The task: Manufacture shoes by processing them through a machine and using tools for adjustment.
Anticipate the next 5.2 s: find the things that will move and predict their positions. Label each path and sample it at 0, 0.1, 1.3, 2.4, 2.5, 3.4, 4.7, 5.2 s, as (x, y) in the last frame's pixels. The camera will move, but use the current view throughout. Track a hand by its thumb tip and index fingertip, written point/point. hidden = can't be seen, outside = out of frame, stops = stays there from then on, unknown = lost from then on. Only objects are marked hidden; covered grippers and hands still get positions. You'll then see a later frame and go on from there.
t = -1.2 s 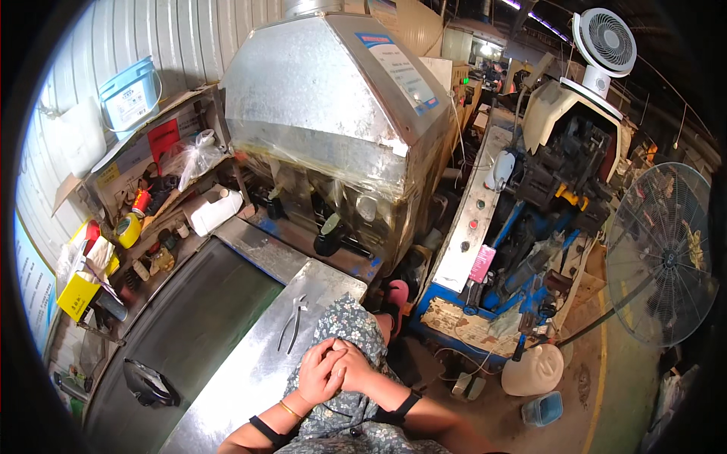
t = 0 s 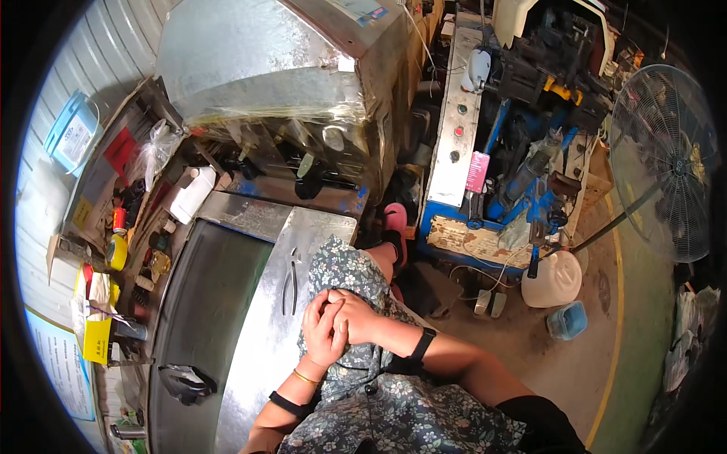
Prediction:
black leather shoe on a last with white insole: (186, 382) (186, 382) (184, 360) (322, 360) (326, 350) (318, 335) (313, 349) (306, 365)
left hand: (345, 321)/(340, 301) (345, 322)/(339, 301) (205, 369)/(203, 377) (343, 296)/(330, 269) (360, 316)/(340, 279) (352, 302)/(333, 268) (322, 306)/(313, 290) (293, 298)/(314, 282)
right hand: (327, 331)/(324, 321) (326, 331)/(323, 320) (322, 320)/(315, 315) (354, 319)/(354, 279) (372, 326)/(373, 295) (370, 314)/(375, 292) (342, 327)/(364, 285) (356, 337)/(364, 294)

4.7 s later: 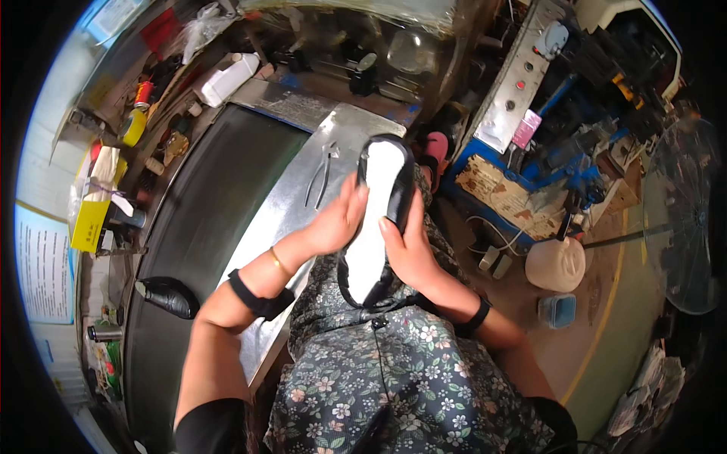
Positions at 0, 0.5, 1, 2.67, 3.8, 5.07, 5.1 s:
black leather shoe on a last with white insole: (376, 221) (382, 233) (388, 229) (419, 110) (389, 77) stops
black leather shoe on a last with white insole: (168, 296) (168, 296) (168, 296) (168, 296) (179, 246) (412, 160) (426, 160)
left hand: (364, 197)/(356, 182) (340, 178)/(363, 170) (398, 185)/(404, 167) (356, 189)/(348, 171) (203, 252)/(189, 260) (323, 239)/(359, 252) (330, 240)/(357, 234)
right hand: (383, 224)/(415, 186) (398, 237)/(416, 194) (399, 182)/(385, 166) (463, 118)/(458, 114) (381, 251)/(372, 228) (444, 181)/(446, 114) (439, 185)/(446, 123)

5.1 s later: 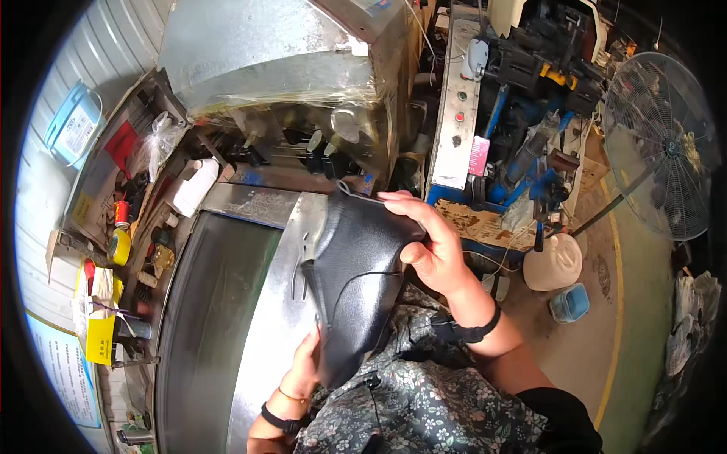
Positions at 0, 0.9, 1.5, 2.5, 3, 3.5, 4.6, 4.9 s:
black leather shoe on a last with white insole: (356, 278) (391, 292) (344, 304) (346, 297) (382, 300) (371, 303) (315, 319) (314, 328)
left hand: (319, 330)/(344, 316) (372, 294)/(342, 243) (363, 281)/(336, 247) (360, 289)/(323, 260) (342, 341)/(327, 303) (338, 304)/(322, 276) (359, 272)/(359, 248) (364, 282)/(355, 250)
right hand: (390, 270)/(383, 209) (357, 282)/(348, 244) (387, 285)/(370, 282) (380, 310)/(387, 271) (384, 315)/(384, 277) (365, 312)/(380, 273) (357, 257)/(345, 259) (363, 270)/(349, 254)

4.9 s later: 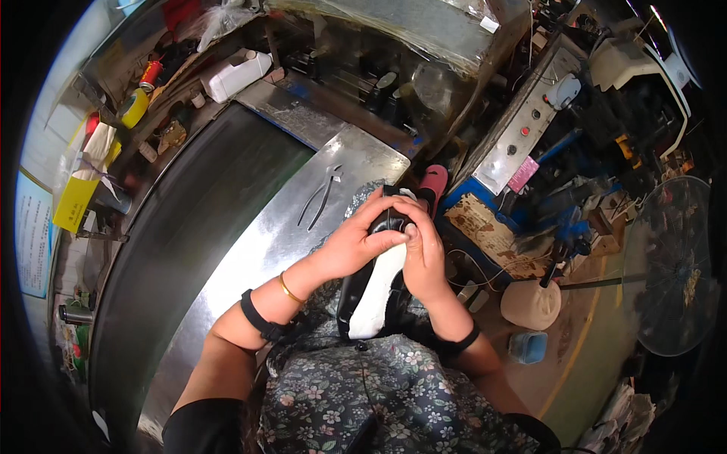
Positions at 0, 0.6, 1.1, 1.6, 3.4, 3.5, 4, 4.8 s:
black leather shoe on a last with white insole: (377, 272) (373, 277) (281, 268) (326, 88) (339, 87) stops
left hand: (401, 239)/(403, 203) (378, 244)/(373, 179) (259, 218)/(265, 196) (316, 97)/(317, 77) (357, 262)/(337, 225) (356, 263)/(336, 224) (360, 262)/(339, 225) (361, 262)/(343, 227)
right hand: (406, 227)/(395, 205) (380, 264)/(396, 204) (361, 205)/(356, 196) (362, 222)/(357, 213) (351, 235)/(346, 223) stops

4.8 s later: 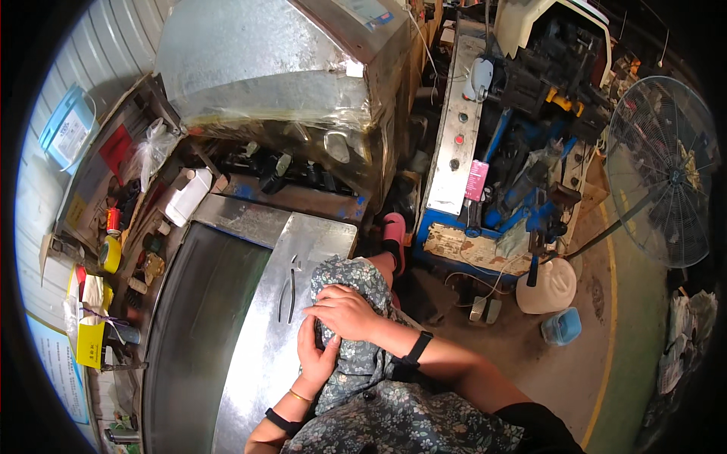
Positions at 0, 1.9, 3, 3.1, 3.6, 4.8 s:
black leather shoe on a last with white insole: hidden (175, 450) (175, 450) (175, 446) (183, 439) (378, 363)
left hand: (339, 339)/(312, 314) (344, 339)/(310, 311) (193, 438)/(179, 439) outside (191, 432)/(196, 434) (340, 288)/(359, 287)
right hand: (322, 320)/(309, 309) (327, 317)/(316, 313) (330, 309)/(321, 305) (333, 308)/(322, 305) (330, 311)/(320, 307) (369, 361)/(365, 325)

